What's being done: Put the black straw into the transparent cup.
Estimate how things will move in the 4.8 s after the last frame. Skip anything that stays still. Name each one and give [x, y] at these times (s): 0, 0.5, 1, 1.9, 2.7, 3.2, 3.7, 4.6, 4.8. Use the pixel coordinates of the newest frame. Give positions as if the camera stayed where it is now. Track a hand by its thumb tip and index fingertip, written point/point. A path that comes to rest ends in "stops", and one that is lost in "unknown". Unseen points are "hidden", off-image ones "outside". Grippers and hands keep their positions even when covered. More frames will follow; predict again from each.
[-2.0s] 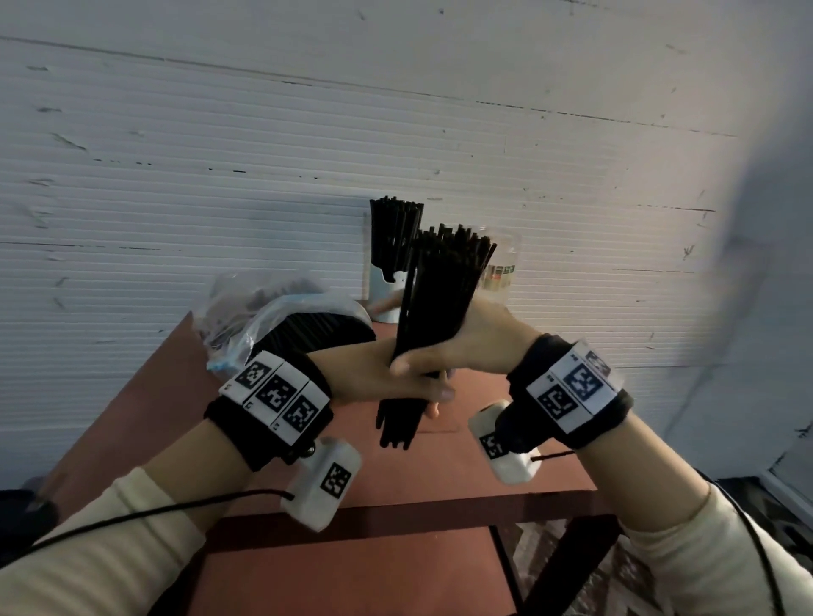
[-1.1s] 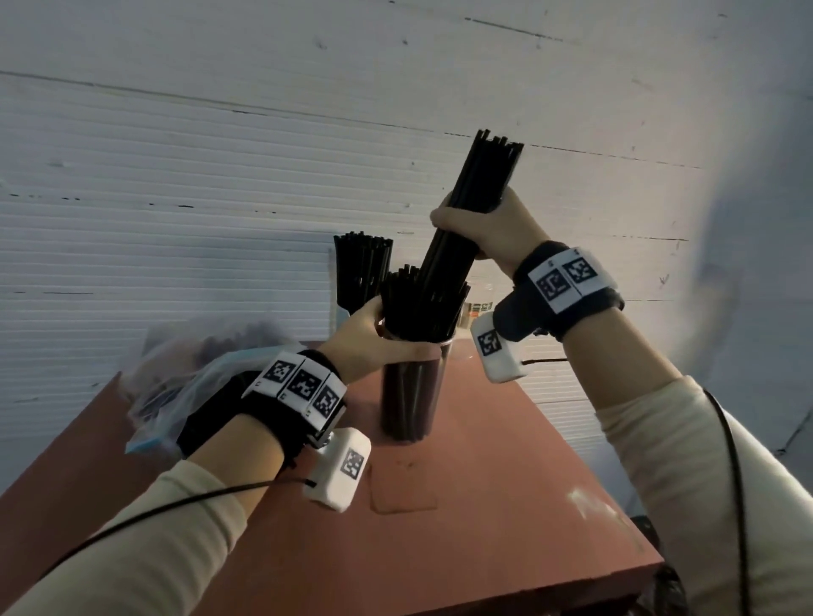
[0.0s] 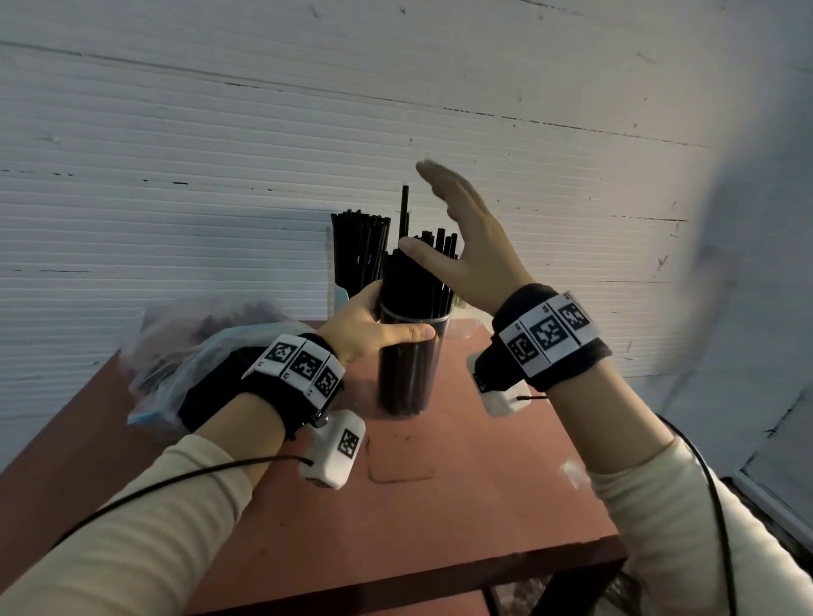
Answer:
transparent plastic cup: [409, 363] [410, 366] [388, 372] stops
bundle of black straws: [419, 311] [414, 327] hidden hidden hidden hidden hidden hidden hidden
bundle of black straws: hidden hidden hidden [231, 388] [267, 376] [321, 383] [296, 364] [351, 353] [365, 388]
single black straw: hidden hidden hidden hidden hidden [323, 467] [347, 402] hidden hidden
left hand: [438, 332]/[417, 292] [440, 328]/[412, 294] [294, 322]/[320, 305] [190, 349]/[212, 331] [215, 364]/[224, 337] [322, 411]/[332, 365] [318, 372]/[299, 382] [403, 378]/[392, 381] [415, 417]/[405, 413]
right hand: [406, 232]/[421, 169] [406, 266]/[394, 236] [345, 281]/[339, 272] [219, 408]/[209, 371] [282, 386]/[249, 374] [344, 414]/[309, 402] [341, 420]/[354, 383] [379, 280]/[334, 225] [342, 307]/[330, 287]

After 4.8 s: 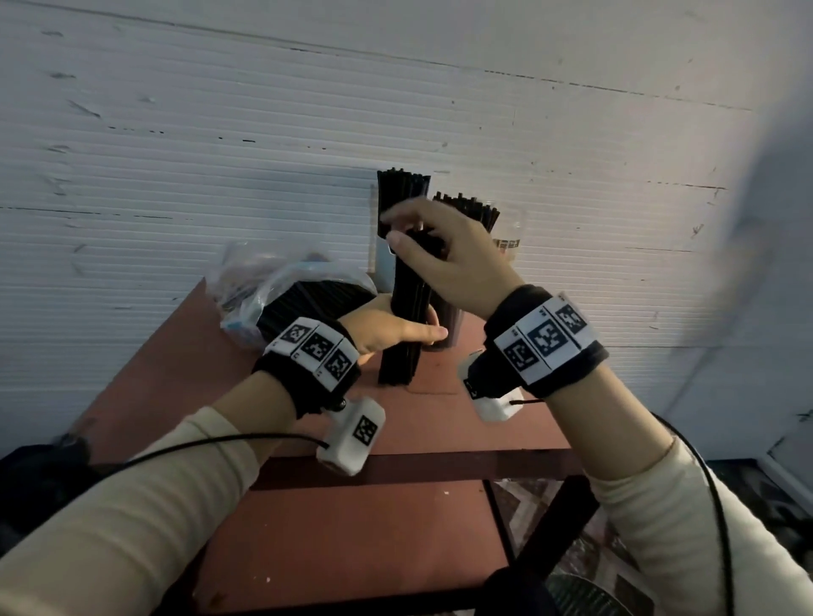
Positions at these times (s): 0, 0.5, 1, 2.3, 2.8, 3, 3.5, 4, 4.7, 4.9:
transparent plastic cup: [447, 318] [447, 318] hidden [442, 294] [444, 294] [444, 293] [442, 294] [441, 297] stops
bundle of black straws: [408, 305] [409, 306] [436, 287] [482, 165] [479, 170] [471, 195] [463, 209] [448, 261] hidden hidden
left hand: [447, 336]/[438, 332] [449, 329]/[439, 344] [462, 330]/[444, 349] [466, 276]/[452, 243] [472, 250]/[462, 245] [467, 257]/[457, 236] [460, 280]/[432, 242] [461, 281]/[432, 244] [437, 280]/[420, 241] [436, 280]/[420, 244]
right hand: [395, 232]/[385, 218] [396, 244]/[384, 234] [397, 302]/[396, 275] [460, 147]/[470, 159] [459, 154]/[469, 165] [445, 180]/[458, 192] [466, 154]/[508, 93] [461, 211]/[458, 193] [457, 214]/[448, 204] [458, 191]/[463, 155]

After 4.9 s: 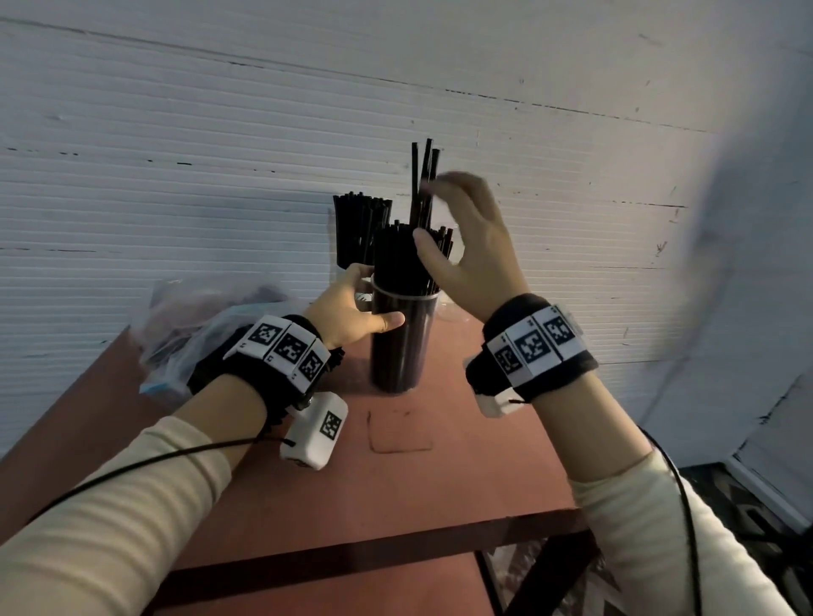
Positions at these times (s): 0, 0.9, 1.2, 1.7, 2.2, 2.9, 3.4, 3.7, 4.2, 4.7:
single black straw: hidden hidden hidden hidden [411, 218] [422, 219] [409, 249] [434, 231] [414, 256] hidden
right hand: [421, 224]/[424, 183] [419, 211]/[420, 204] [421, 221]/[420, 221] [418, 226]/[416, 182] [420, 229]/[426, 198] [420, 221]/[428, 200] [400, 272]/[412, 248] [428, 238]/[433, 237] [413, 247]/[418, 249] [409, 246]/[405, 214]

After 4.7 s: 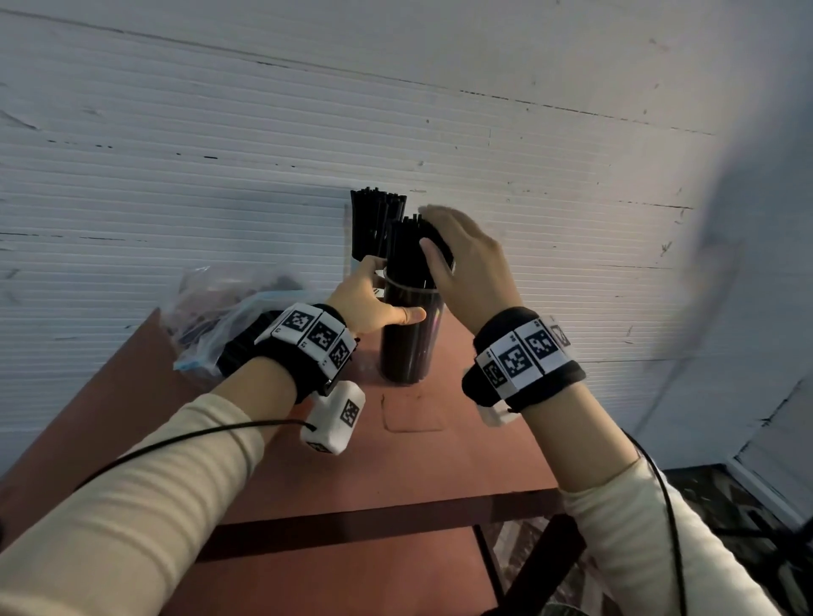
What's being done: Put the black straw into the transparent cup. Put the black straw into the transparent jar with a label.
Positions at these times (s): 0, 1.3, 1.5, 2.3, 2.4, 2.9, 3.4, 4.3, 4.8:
transparent plastic cup: [409, 334] [439, 314] [436, 298] [420, 276] [420, 276] [420, 276] hidden hidden hidden
transparent jar with label: hidden hidden [463, 255] [463, 255] [463, 255] [473, 274] [425, 298] [401, 327] [401, 327]
left hand: [423, 311]/[391, 267] [393, 253]/[354, 227] [401, 254]/[340, 221] [388, 273]/[377, 258] [389, 271]/[376, 257] [392, 270]/[372, 257] [336, 269]/[333, 254] [229, 289]/[263, 282] [234, 282]/[262, 270]
right hand: [426, 238]/[423, 208] [437, 275]/[466, 260] [430, 262]/[459, 249] [432, 242]/[481, 217] [445, 238]/[500, 216] [462, 258]/[501, 244] [415, 278]/[453, 259] [270, 304]/[283, 319] [254, 342]/[243, 317]

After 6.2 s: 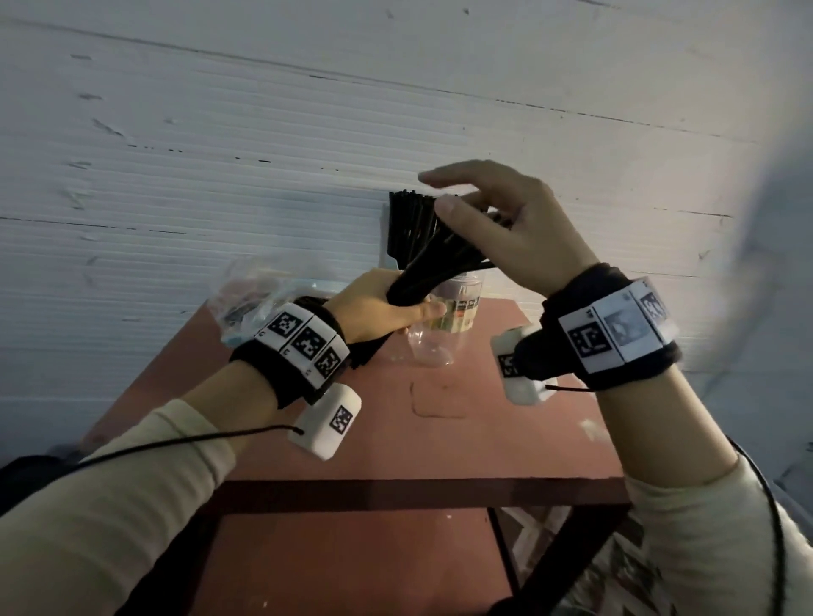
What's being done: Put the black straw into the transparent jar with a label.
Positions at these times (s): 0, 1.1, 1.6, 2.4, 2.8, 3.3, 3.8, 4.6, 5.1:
transparent jar with label: [447, 311] [447, 311] [447, 311] [448, 294] [448, 299] [445, 299] [437, 310] stops
bundle of black straws: [413, 283] [403, 320] [395, 322] [535, 162] [455, 264] [446, 279] stops
bundle of black straws: hidden hidden hidden hidden hidden hidden hidden [295, 329] [325, 322]
left hand: [445, 306]/[428, 314] [435, 337]/[428, 342] [431, 339]/[417, 360] [478, 281]/[440, 212] [467, 292]/[444, 244] [462, 294]/[420, 238] [309, 300]/[301, 276] [270, 300]/[299, 278] [281, 314]/[301, 282]
right hand: [440, 193]/[427, 175] [400, 266]/[392, 239] [381, 274]/[392, 234] [503, 147]/[510, 152] [425, 248]/[446, 257] [439, 201]/[456, 188] [321, 303]/[328, 305] [298, 341]/[282, 325] [334, 335]/[305, 322]

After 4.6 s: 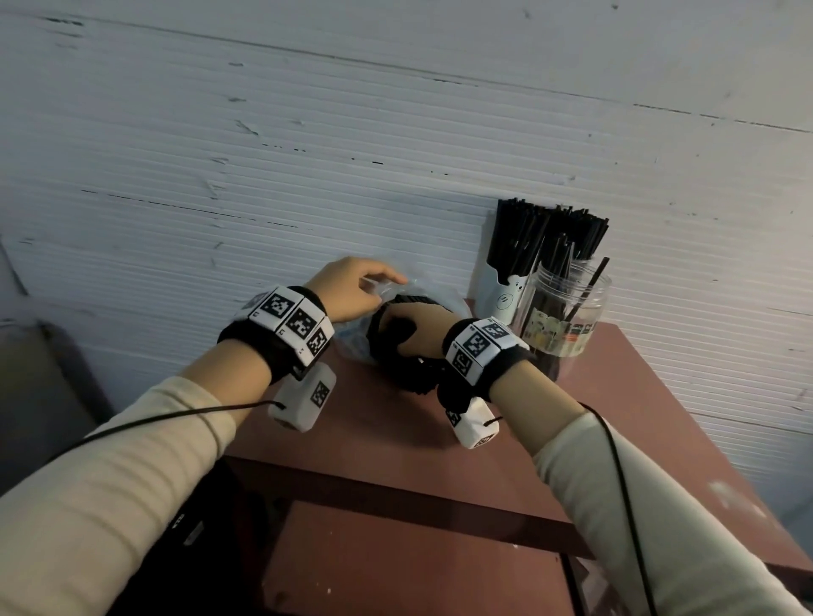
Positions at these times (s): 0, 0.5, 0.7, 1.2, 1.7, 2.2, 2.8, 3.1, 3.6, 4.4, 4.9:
transparent jar with label: [559, 323] [559, 323] [559, 323] [559, 323] [559, 323] [559, 323] [559, 323] [559, 323] [559, 323] [575, 326] [565, 328]
bundle of black straws: [396, 331] [429, 330] [445, 337] [521, 324] [531, 342] [529, 331] [514, 349] [509, 343] [508, 313] [721, 183] [607, 227]
left hand: [377, 301]/[408, 282] [387, 316]/[408, 286] [424, 339]/[441, 294] [544, 340]/[536, 336] [565, 364]/[554, 363] [566, 331]/[542, 353] [556, 379]/[538, 389] [545, 357]/[534, 370] [547, 338]/[529, 365] [619, 317]/[537, 229] [579, 320]/[550, 266]
right hand: [400, 344]/[384, 326] [436, 344]/[409, 327] [472, 361]/[441, 343] [575, 286]/[549, 269] [541, 281]/[528, 227] [525, 258]/[525, 218] [512, 285]/[497, 254] [509, 278]/[510, 272] [525, 271]/[572, 199] [699, 158]/[707, 165] [592, 204]/[623, 207]

